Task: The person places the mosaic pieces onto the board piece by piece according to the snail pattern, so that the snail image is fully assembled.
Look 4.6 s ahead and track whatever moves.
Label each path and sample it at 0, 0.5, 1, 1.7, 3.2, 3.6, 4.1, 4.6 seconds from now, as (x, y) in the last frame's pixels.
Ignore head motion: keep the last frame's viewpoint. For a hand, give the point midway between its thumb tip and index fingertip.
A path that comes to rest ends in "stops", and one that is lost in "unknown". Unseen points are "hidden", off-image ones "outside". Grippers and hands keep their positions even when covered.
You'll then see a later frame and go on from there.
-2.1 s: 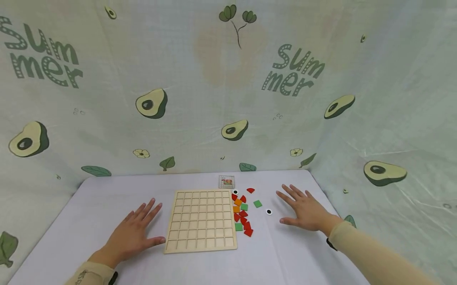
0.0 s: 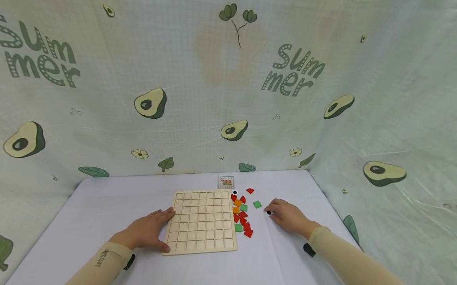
white eye tile with black dot: (268, 212) (268, 212) (253, 204) (211, 197) (186, 202) stops
right hand: (269, 218) (269, 217) (252, 208) (210, 200) (187, 203) (222, 196) (247, 195) (240, 193)

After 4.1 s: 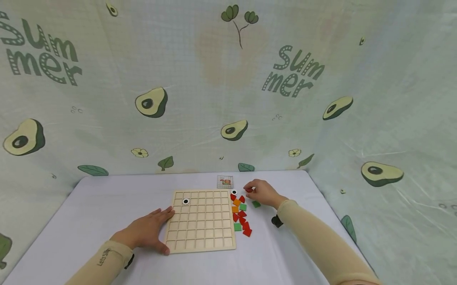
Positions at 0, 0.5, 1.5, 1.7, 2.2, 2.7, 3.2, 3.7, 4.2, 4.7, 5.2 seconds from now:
white eye tile with black dot: (234, 192) (234, 192) (236, 192) (237, 192) (241, 191) (239, 194) (224, 196) (200, 198) (194, 201) stops
right hand: (246, 195) (239, 193) (236, 195) (236, 196) (241, 194) (238, 198) (223, 199) (198, 201) (193, 204) (193, 203) (210, 200)

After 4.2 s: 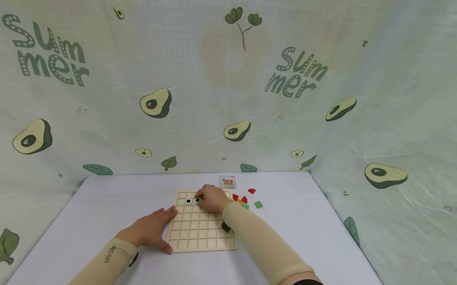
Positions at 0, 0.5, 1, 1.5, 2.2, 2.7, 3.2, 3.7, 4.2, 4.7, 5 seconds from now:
right hand: (196, 204) (196, 203) (213, 200) (254, 206) (259, 206) (246, 201) stops

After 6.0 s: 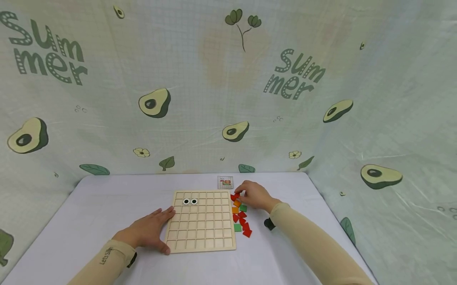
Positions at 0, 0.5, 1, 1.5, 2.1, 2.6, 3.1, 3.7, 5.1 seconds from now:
red quarter-circle tile: (237, 195) (206, 198) (188, 209) stops
right hand: (237, 199) (207, 200) (187, 210) (185, 211) (189, 210) (234, 201) (255, 195) (251, 195) (251, 199)

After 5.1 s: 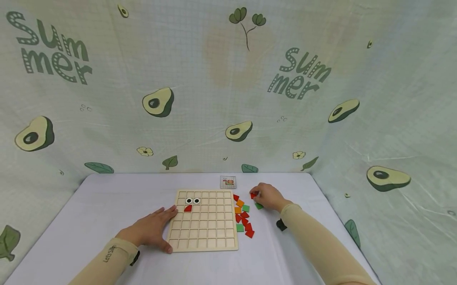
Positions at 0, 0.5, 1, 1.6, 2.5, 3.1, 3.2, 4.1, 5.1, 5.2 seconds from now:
red quarter-circle tile: (253, 195) (256, 195) (243, 192) (201, 204) (196, 208) stops
right hand: (253, 199) (255, 200) (243, 196) (200, 207) (196, 210) (208, 207) (215, 206) (248, 208) (236, 201) (237, 201)

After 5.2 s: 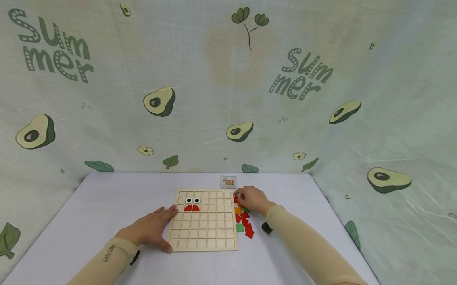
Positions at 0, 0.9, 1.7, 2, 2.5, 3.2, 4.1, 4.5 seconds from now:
red quarter-circle tile: (236, 199) (239, 200) (241, 199) (243, 200) (235, 200) (205, 208) stops
right hand: (238, 201) (241, 204) (243, 203) (244, 203) (235, 204) (205, 212) (216, 207) (244, 210)

